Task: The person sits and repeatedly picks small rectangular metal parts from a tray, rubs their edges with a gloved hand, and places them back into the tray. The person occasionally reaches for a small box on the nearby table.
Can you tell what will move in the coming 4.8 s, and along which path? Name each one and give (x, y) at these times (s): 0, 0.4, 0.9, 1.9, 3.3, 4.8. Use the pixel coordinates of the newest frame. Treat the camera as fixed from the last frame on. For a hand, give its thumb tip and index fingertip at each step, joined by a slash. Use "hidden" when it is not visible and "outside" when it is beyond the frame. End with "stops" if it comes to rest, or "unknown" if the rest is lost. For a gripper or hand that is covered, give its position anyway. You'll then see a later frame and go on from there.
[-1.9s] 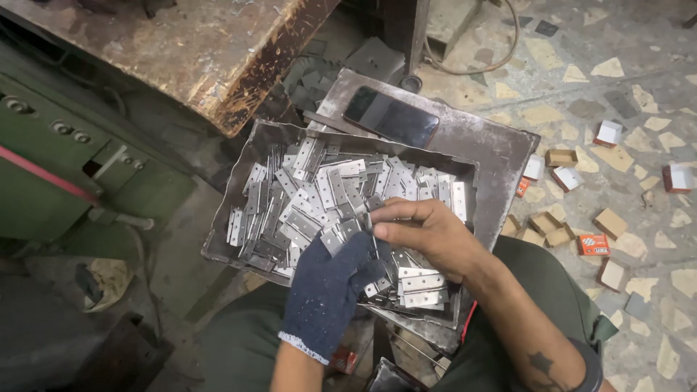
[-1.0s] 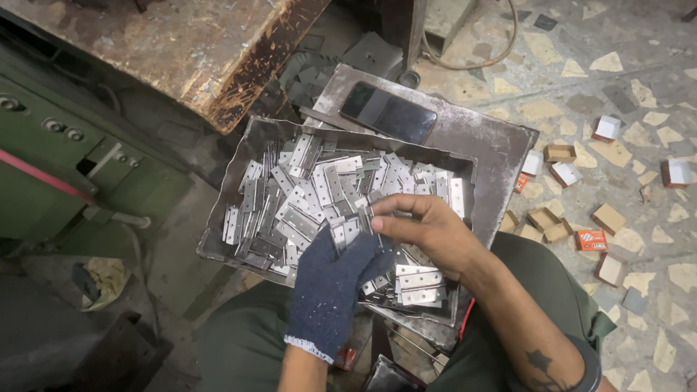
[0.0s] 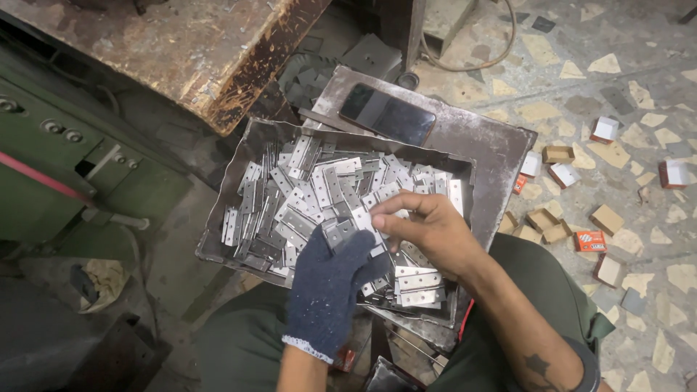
stack of silver metal hinges: (348, 232) (350, 235) (354, 236) (348, 228) (348, 224) (366, 227)
left hand: (362, 234)/(365, 220) (379, 238)/(377, 228) (383, 244)/(381, 229) (366, 232)/(371, 217) (360, 234)/(365, 220) (367, 237)/(376, 223)

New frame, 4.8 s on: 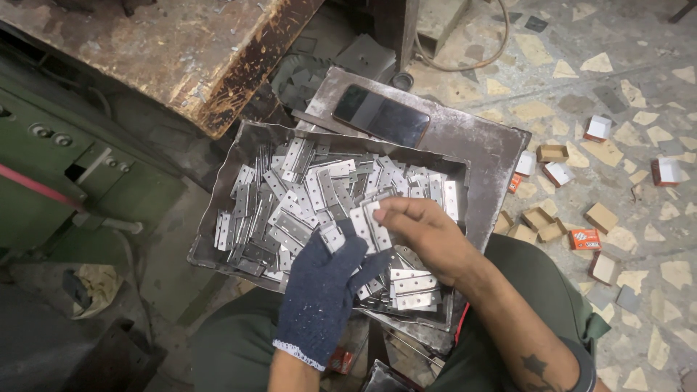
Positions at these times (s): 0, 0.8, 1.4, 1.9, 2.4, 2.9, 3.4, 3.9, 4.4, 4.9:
left hand: (358, 241)/(368, 226) (357, 238)/(364, 230) (365, 245)/(375, 236) (379, 239)/(373, 234) (381, 242)/(371, 237) (371, 237)/(370, 232) (380, 237)/(374, 229) (360, 239)/(364, 227) (358, 235)/(356, 215) (391, 252)/(371, 211)
right hand: (378, 216)/(372, 227) (377, 223)/(370, 222) (375, 229)/(365, 222) (375, 230)/(364, 220) (377, 228)/(364, 219) (380, 222)/(364, 221) (372, 229)/(359, 220) (386, 215)/(372, 221) (375, 220)/(371, 231) (375, 221)/(371, 226)

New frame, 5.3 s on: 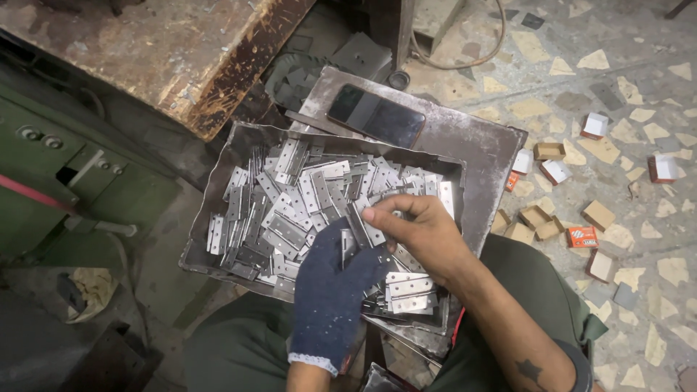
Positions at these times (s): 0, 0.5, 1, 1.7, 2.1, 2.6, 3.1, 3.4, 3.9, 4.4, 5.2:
stack of silver metal hinges: (358, 231) (364, 226) (338, 278) (327, 297) (346, 301) stops
small bunch of silver metal hinges: hidden hidden (257, 235) (266, 236) (293, 215) (355, 221) (361, 225) (361, 220) (348, 221) (346, 225) (356, 227)
left hand: (376, 250)/(365, 221) (355, 242)/(360, 222) (257, 230)/(255, 209) (264, 238)/(263, 212) (296, 223)/(302, 215) (354, 234)/(364, 218) (351, 225)/(365, 219) (353, 229)/(363, 217) (353, 226)/(360, 212) (359, 231)/(359, 212) (344, 234)/(345, 209)
right hand: (369, 216)/(366, 226) (368, 218)/(364, 230) (340, 295)/(343, 284) (332, 291)/(308, 267) (360, 221)/(354, 208) (364, 223)/(357, 212) (364, 223)/(356, 212) (363, 222)/(355, 211) (366, 215)/(358, 190) (366, 223)/(358, 200) (392, 195)/(391, 174)

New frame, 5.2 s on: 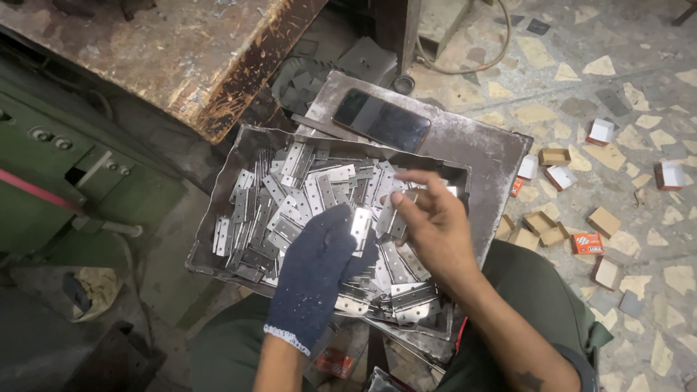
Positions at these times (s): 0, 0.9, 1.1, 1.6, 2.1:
left hand: (348, 236)/(349, 212) (358, 239)/(366, 226) (365, 244)/(369, 229) (364, 237)/(367, 223) (317, 222)/(314, 207)
right hand: (395, 198)/(395, 178) (377, 221)/(368, 214) (377, 222)/(367, 214) (375, 224)/(363, 214) (372, 241)/(357, 233)

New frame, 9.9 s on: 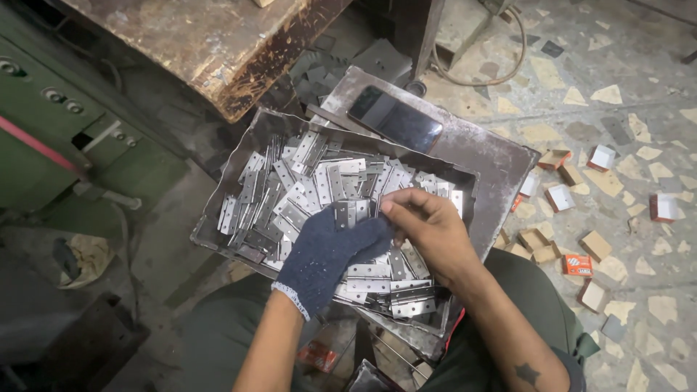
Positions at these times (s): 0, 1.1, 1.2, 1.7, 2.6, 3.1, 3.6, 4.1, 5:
handful of silver metal hinges: (355, 213) (351, 211) (356, 216) (351, 218) (357, 218) (356, 220) (338, 205) (349, 207) (355, 210)
left hand: (378, 223)/(384, 216) (368, 218)/(377, 206) (373, 223)/(382, 210) (368, 218)/(382, 209) (370, 219)/(383, 214) (386, 221)/(387, 214) (359, 222)/(369, 212) (367, 212)/(374, 209) (378, 213)/(385, 205)
right hand: (385, 210)/(380, 207) (389, 212)/(383, 201) (384, 218)/(379, 210) (394, 206)/(382, 203) (392, 206)/(378, 202) (388, 211)/(373, 208) (415, 191)/(407, 177) (384, 215)/(375, 206) (385, 212)/(376, 206)

